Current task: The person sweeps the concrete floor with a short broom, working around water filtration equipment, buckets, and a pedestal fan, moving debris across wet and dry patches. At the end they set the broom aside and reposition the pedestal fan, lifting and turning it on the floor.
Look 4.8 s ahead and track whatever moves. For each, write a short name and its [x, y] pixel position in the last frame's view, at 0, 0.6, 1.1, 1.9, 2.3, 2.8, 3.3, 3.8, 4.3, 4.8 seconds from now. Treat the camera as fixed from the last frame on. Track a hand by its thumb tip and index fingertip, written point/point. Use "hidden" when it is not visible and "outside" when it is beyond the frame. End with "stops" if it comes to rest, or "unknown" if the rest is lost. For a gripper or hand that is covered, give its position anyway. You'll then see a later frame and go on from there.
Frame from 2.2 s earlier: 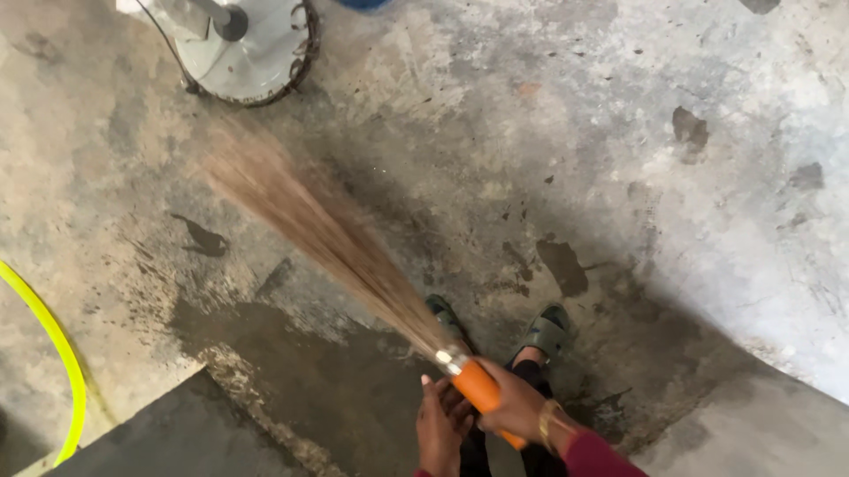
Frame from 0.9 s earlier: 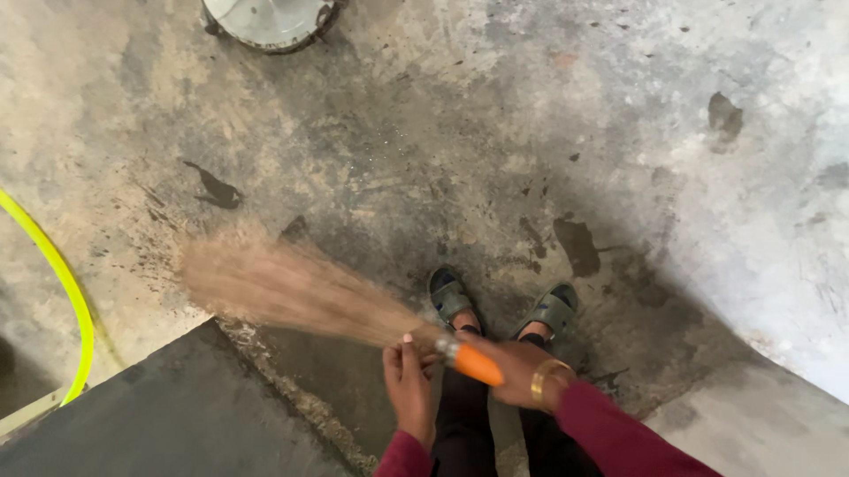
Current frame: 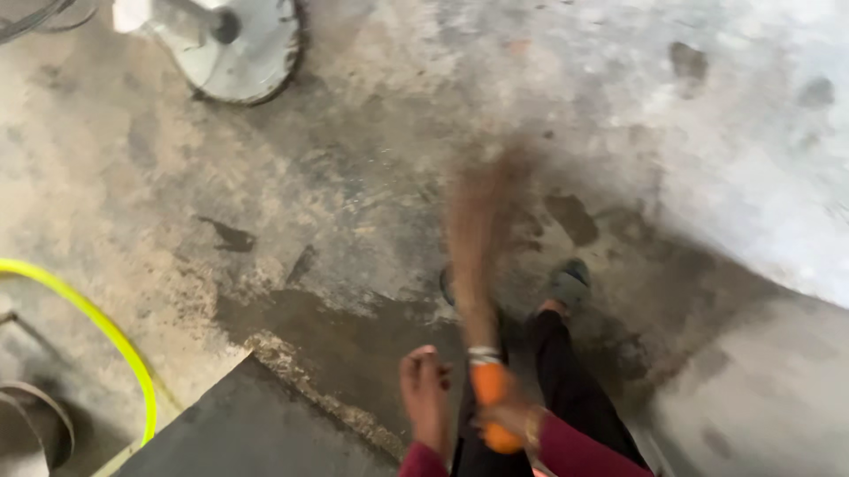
short stick broom with orange handle: [475, 298] [624, 254] [828, 379] [626, 244] [641, 241] [390, 296] [482, 233] [483, 234] [242, 365] [468, 216]
left hand: [427, 353]/[432, 352] [480, 295]/[476, 298] [594, 343]/[576, 326] [641, 354]/[633, 346] [617, 338]/[590, 288] [433, 368]/[400, 351] [508, 384]/[466, 325] [503, 313]/[479, 279] [320, 387]/[275, 379] [488, 338]/[474, 295]
right hand: [458, 415]/[462, 414] [635, 407]/[641, 341] [758, 408]/[755, 386] [637, 392]/[632, 327] [826, 428]/[791, 396] [728, 421]/[721, 374] [605, 393]/[605, 346] [661, 394]/[703, 316] [614, 383]/[636, 312] [621, 391]/[628, 343]

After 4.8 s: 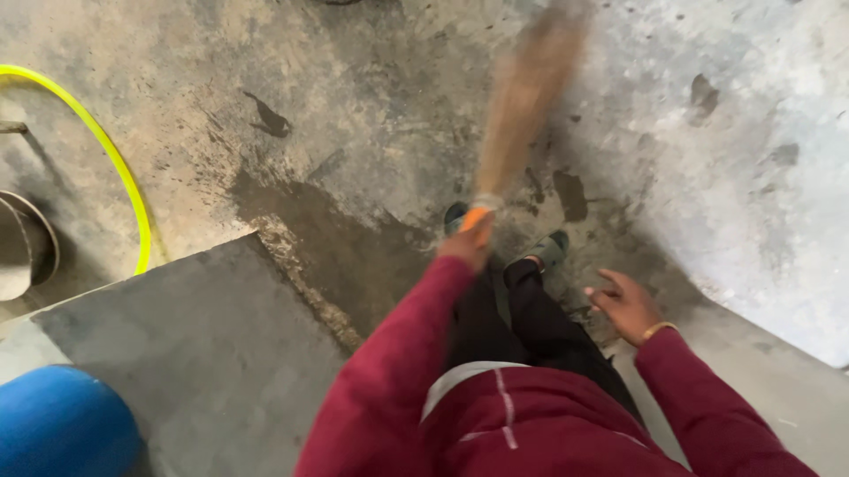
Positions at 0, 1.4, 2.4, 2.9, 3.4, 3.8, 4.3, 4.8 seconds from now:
short stick broom with orange handle: [507, 143] [375, 182] [317, 196] [427, 144] [686, 220] [692, 210] [437, 155] [562, 199]
left hand: [490, 241]/[489, 208] [383, 297]/[374, 264] [338, 241]/[317, 238] [432, 252]/[413, 222] [548, 263]/[539, 240] [455, 186]/[444, 179] [484, 177]/[481, 172] [545, 244]/[544, 233]
right hand: [581, 286]/[593, 263] [552, 290]/[558, 268] [573, 305]/[579, 285] [532, 269]/[528, 273] [610, 251]/[609, 255] [626, 206]/[635, 208] [484, 235]/[474, 200] [550, 291]/[574, 272]

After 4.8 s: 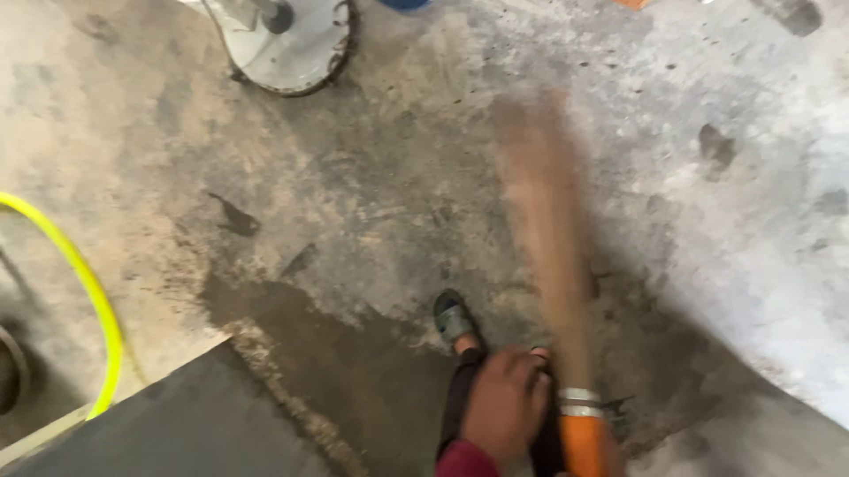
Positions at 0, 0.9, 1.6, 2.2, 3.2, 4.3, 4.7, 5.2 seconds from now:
short stick broom with orange handle: [560, 298] [316, 377] [701, 369] [643, 346] [281, 300] [648, 92] [406, 178] [412, 197]
left hand: [539, 384]/[536, 366] [394, 402]/[397, 403] [686, 473]/[635, 430] [621, 420]/[584, 377] [311, 402]/[277, 384] [502, 328]/[482, 308] [449, 396]/[435, 385] [441, 332]/[429, 315]
right hand: [559, 426]/[588, 393] [425, 445]/[419, 408] outside/[654, 453] outside/[701, 468] [510, 386]/[515, 357] [590, 137]/[594, 137] [408, 245]/[413, 208] [463, 304]/[475, 260]

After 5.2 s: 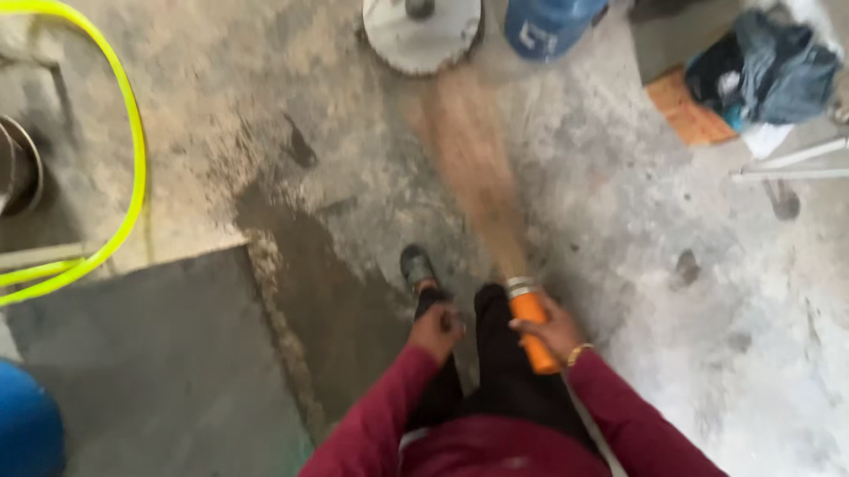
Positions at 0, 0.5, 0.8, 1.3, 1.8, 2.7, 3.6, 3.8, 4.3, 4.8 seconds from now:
short stick broom with orange handle: [494, 228] [525, 278] [341, 247] [449, 261] [523, 349] outside [577, 425] [542, 425] [362, 307] [555, 346]
left hand: [465, 323]/[459, 308] [424, 337]/[417, 320] [397, 342]/[397, 335] [459, 330]/[477, 328] [460, 421]/[473, 388] [471, 434]/[473, 415] [474, 446]/[473, 432] [463, 441]/[464, 429] [423, 396]/[428, 383] [468, 352]/[470, 342]
right hand: [501, 315]/[513, 287] [498, 317]/[505, 309] [378, 305]/[379, 270] [448, 314]/[442, 312] [481, 371]/[463, 375] outside [510, 461]/[540, 448] [476, 450]/[525, 441] [410, 389]/[419, 335] [515, 388]/[531, 372]

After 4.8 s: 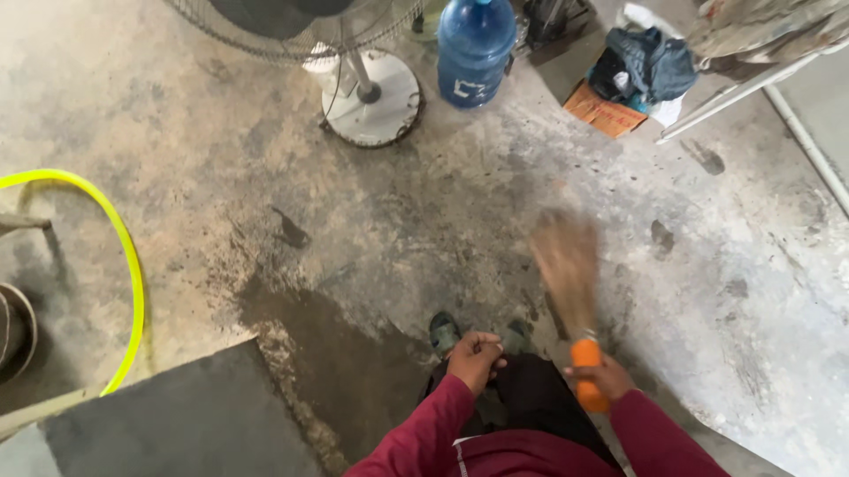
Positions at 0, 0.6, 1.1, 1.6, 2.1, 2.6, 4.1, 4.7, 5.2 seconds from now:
short stick broom with orange handle: [576, 311] [648, 199] [473, 95] [383, 150] [440, 202] [230, 202] outside outside outside
left hand: [502, 338]/[501, 332] [427, 294]/[426, 292] [419, 331]/[418, 329] [393, 290]/[395, 286] [385, 292]/[387, 290] [341, 280]/[347, 278] [62, 444]/outside [99, 434]/outside [224, 280]/[223, 279]
right hand: [556, 361]/[565, 347] [591, 251]/[597, 255] [473, 277]/[473, 240] [473, 289]/[469, 248] [485, 272]/[491, 254] [344, 271]/[351, 257] [358, 269]/[360, 262] [365, 251]/[367, 247] [352, 243]/[349, 230]

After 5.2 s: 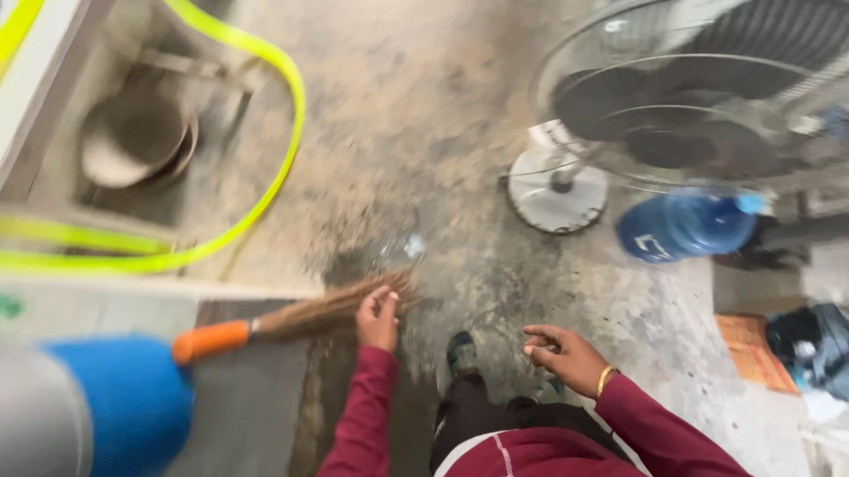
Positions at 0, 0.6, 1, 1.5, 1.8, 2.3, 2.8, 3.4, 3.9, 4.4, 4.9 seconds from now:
white pedestal fan: [650, 139] [650, 139] [650, 139] [644, 123] [582, 139] [515, 144] [589, 169] [589, 190] [565, 191] [512, 195] [446, 194]
left hand: [394, 286]/[388, 279] [574, 247]/[564, 229] [692, 115]/[677, 50] [710, 69]/[682, 16] [554, 43]/[523, 17] outside [608, 36]/[612, 4] [634, 60]/[644, 27] [612, 65]/[623, 52] [489, 77]/[505, 53] [394, 72]/[374, 41]
right hand: [525, 349]/[520, 329] [653, 299]/[670, 267] [790, 155]/outside [737, 163]/[843, 77] [655, 193]/[724, 102] [505, 205]/[541, 114] [584, 253]/[662, 173] [647, 255]/[682, 211] [656, 168]/[671, 140] [617, 170]/[636, 139] [542, 156]/[566, 134]

